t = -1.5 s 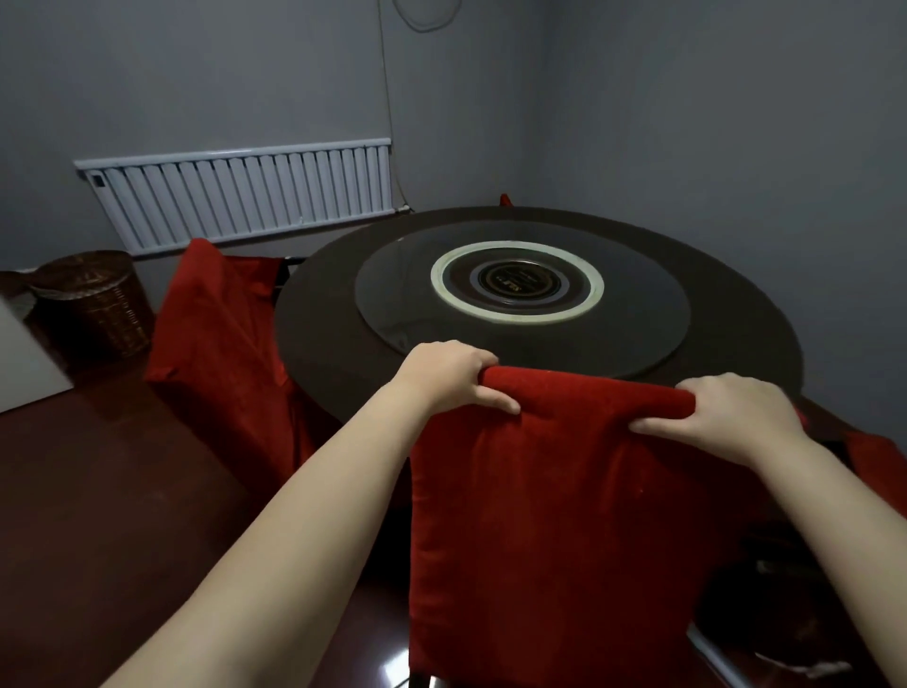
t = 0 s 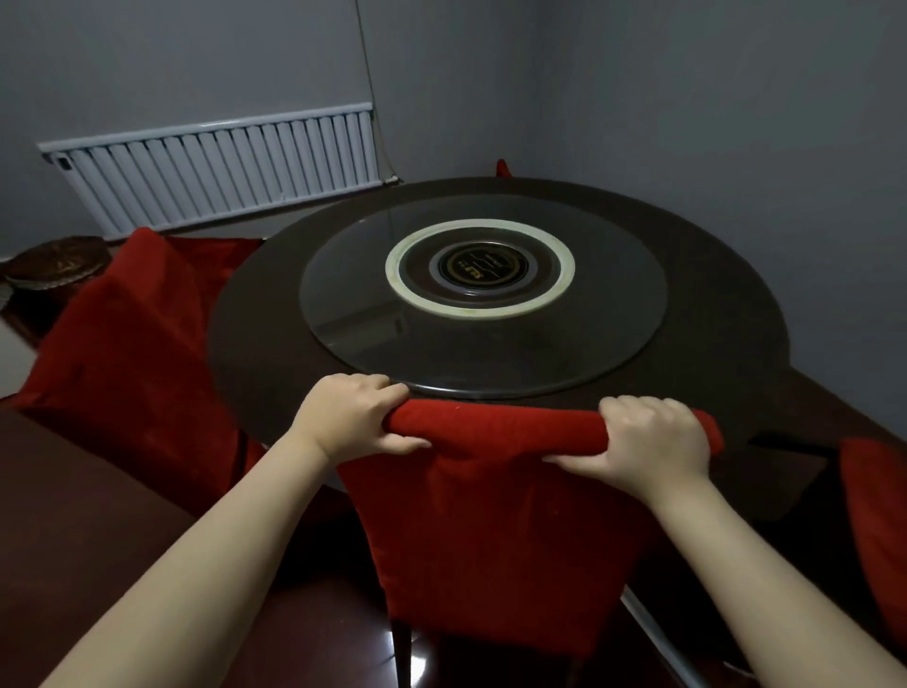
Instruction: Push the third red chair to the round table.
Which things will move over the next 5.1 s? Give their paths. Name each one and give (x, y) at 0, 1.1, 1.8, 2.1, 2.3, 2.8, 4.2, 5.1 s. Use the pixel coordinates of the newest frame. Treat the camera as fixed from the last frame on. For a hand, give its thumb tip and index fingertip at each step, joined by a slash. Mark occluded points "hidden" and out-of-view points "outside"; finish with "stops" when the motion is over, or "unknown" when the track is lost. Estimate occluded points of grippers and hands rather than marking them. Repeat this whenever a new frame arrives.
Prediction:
red fabric-covered chair: (510, 525) (477, 556) (498, 572) (470, 582) (494, 572) (463, 582) stops
left hand: (431, 435)/(392, 406) (384, 487)/(345, 450) (422, 541)/(373, 510) (383, 544)/(344, 505) (421, 537)/(375, 507) (379, 526)/(340, 493) (399, 534)/(348, 507) (409, 548)/(358, 520)
right hand: (549, 450)/(622, 442) (494, 518)/(576, 513) (539, 551)/(618, 535) (493, 570)/(570, 557) (532, 546)/(605, 528) (477, 557)/(548, 546) (497, 557)/(569, 542) (510, 567)/(582, 547)

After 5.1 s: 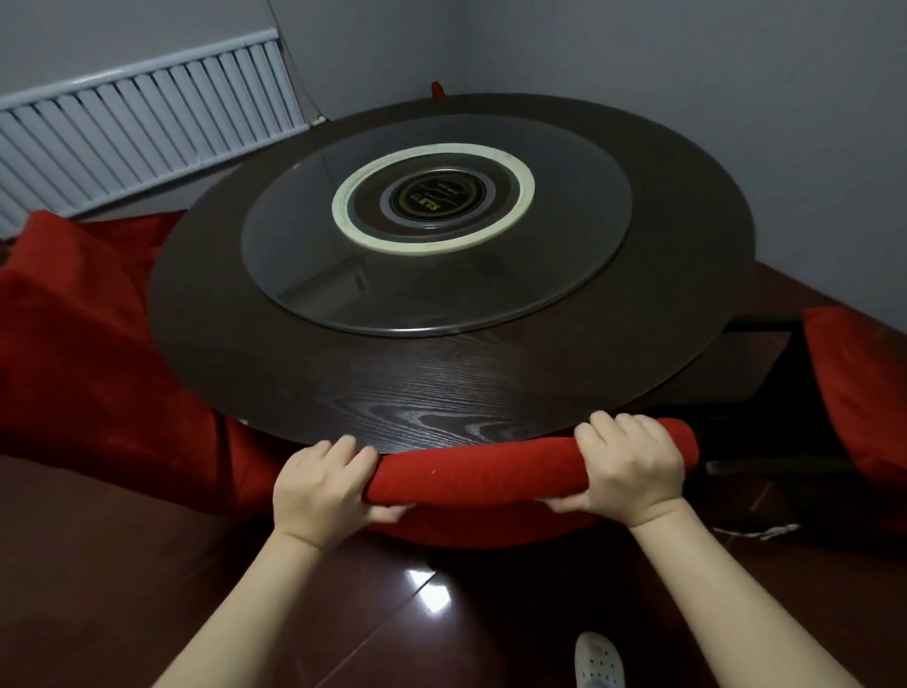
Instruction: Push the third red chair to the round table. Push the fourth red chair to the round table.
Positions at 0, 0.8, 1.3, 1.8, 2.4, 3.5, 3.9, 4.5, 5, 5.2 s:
red fabric-covered chair: (479, 514) (468, 543) (475, 549) (422, 464) stops
left hand: (419, 489)/(360, 473) (392, 502)/(393, 437) (389, 502)/(415, 439) (618, 447)/(600, 390) outside outside outside outside outside outside
right hand: (526, 486)/(595, 452) (536, 514)/(529, 439) (541, 512)/(527, 426) outside outside outside outside outside outside outside

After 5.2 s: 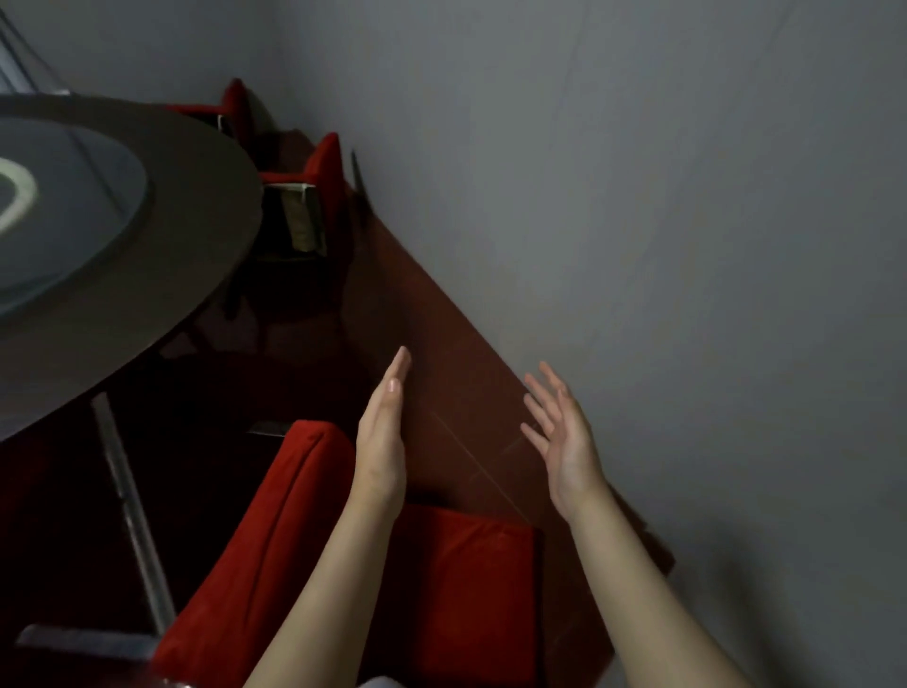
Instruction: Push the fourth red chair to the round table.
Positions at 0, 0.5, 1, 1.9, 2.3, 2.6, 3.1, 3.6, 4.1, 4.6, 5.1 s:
red fabric-covered chair: (397, 589) (397, 589) (397, 589) (397, 589) (397, 589) (397, 589) (397, 589) (460, 589) (464, 596) (456, 595) (451, 569)
left hand: (397, 373)/(406, 347) (268, 387)/(273, 358) (315, 438)/(289, 416) (453, 500)/(417, 502) (494, 580)/(469, 589) (499, 588)/(472, 607) (540, 594)/(497, 593) (509, 602)/(497, 592) (532, 601)/(542, 608) (513, 631)/(514, 615) (507, 618)/(513, 609)
right hand: (553, 381)/(533, 361) (407, 353)/(392, 343) (401, 352)/(371, 358) (429, 383)/(402, 398) (467, 491)/(439, 487) (485, 562)/(450, 535) (529, 576)/(487, 571) (529, 573)/(496, 584) (523, 569)/(524, 573) (528, 575)/(528, 581) (542, 540)/(527, 551)

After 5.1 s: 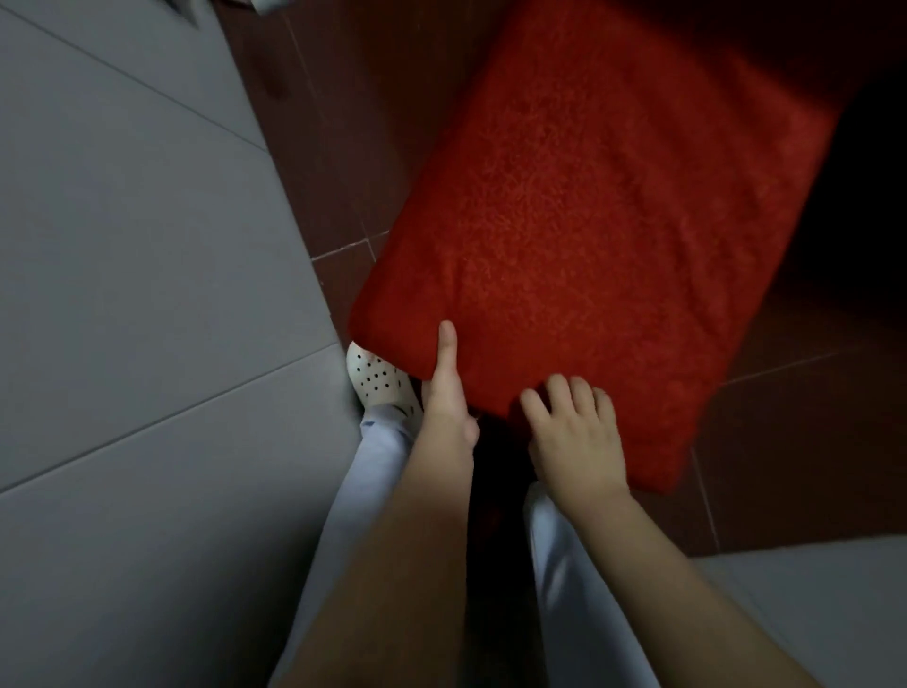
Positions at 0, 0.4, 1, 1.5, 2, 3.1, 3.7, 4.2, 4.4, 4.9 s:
red fabric-covered chair: (588, 220) (776, 22) outside outside hidden hidden hidden hidden hidden hidden
left hand: (451, 317)/(463, 341) (629, 117)/(591, 196) unknown
right hand: (547, 449)/(540, 411) (765, 305)/(807, 168) unknown

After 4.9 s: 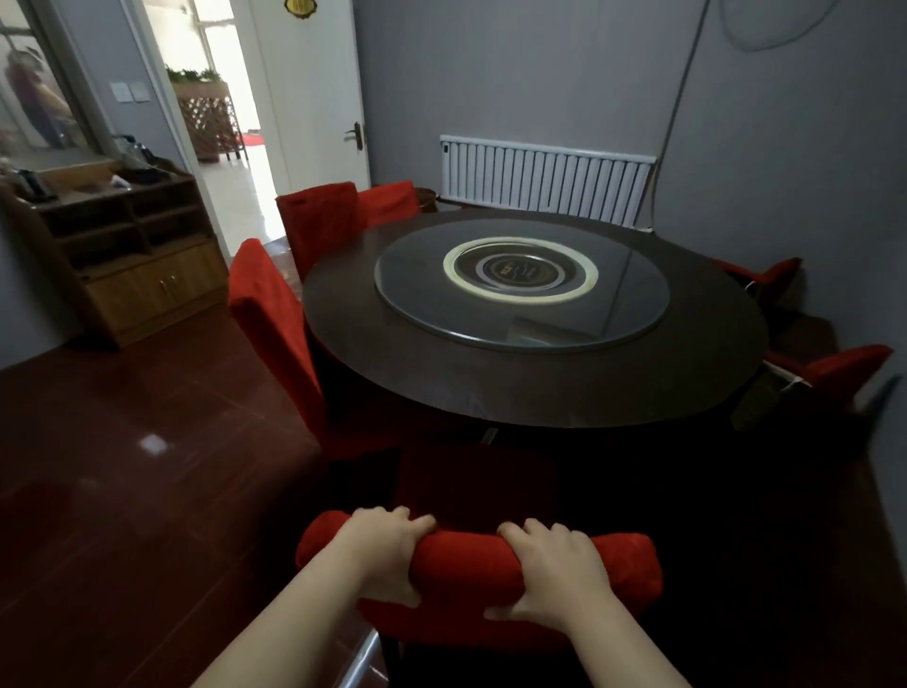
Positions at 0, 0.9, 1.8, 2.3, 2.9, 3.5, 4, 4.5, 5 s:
red fabric-covered chair: (471, 593) (426, 601) (482, 443) (542, 446) (540, 519) (494, 517) (587, 493) (540, 497) (591, 497)
left hand: (416, 598)/(432, 520) (395, 606)/(412, 530) (473, 407)/(461, 365) (540, 423)/(515, 384) (519, 520)/(493, 478) (468, 509)/(453, 461) (570, 483)/(534, 444) (498, 492)/(483, 442) (566, 489)/(529, 453)
right hand: (485, 610)/(499, 525) (445, 623)/(481, 562) (503, 403)/(547, 384) (570, 414)/(602, 390) (559, 523)/(599, 487) (509, 519)/(563, 499) (609, 485)/(644, 456) (547, 509)/(587, 481) (605, 494)/(638, 468)

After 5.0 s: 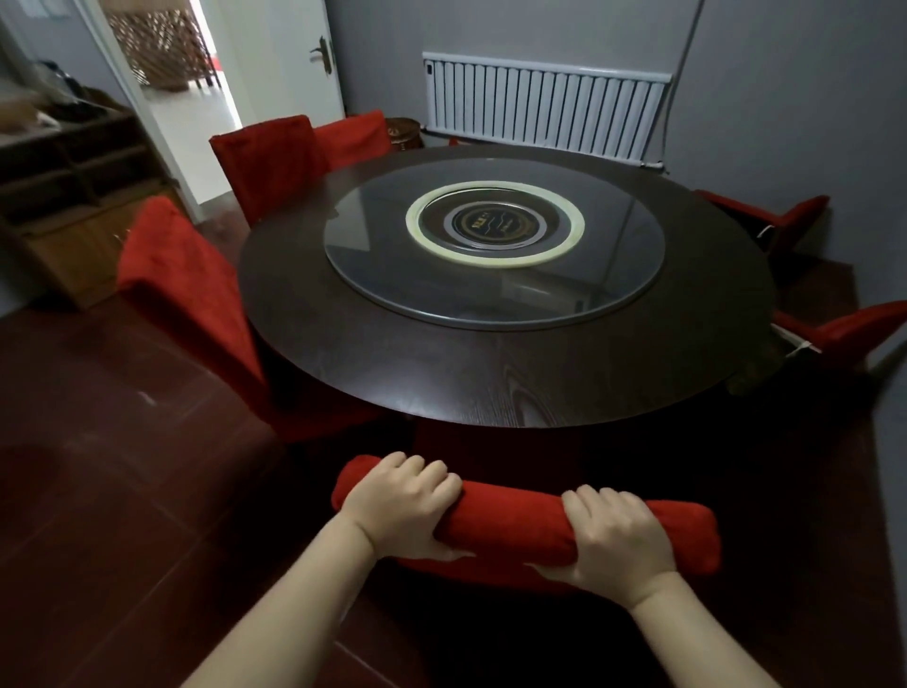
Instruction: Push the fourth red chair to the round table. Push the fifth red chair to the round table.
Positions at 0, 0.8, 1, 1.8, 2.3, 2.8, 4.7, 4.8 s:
red fabric-covered chair: (507, 556) (475, 489) (458, 451) (428, 420) (423, 473) (447, 490) (407, 577) (407, 577)
left hand: (476, 547)/(437, 494) (444, 455)/(420, 402) (428, 405)/(410, 358) (410, 376)/(394, 333) (399, 435)/(375, 387) (419, 479)/(393, 424) (368, 278)/(422, 224) (435, 270)/(487, 232)
right hand: (527, 551)/(575, 513) (498, 465)/(550, 432) (471, 421)/(527, 393) (441, 391)/(501, 369) (441, 454)/(500, 417) (466, 481)/(525, 454) (587, 332)/(599, 254) (672, 352)/(687, 273)

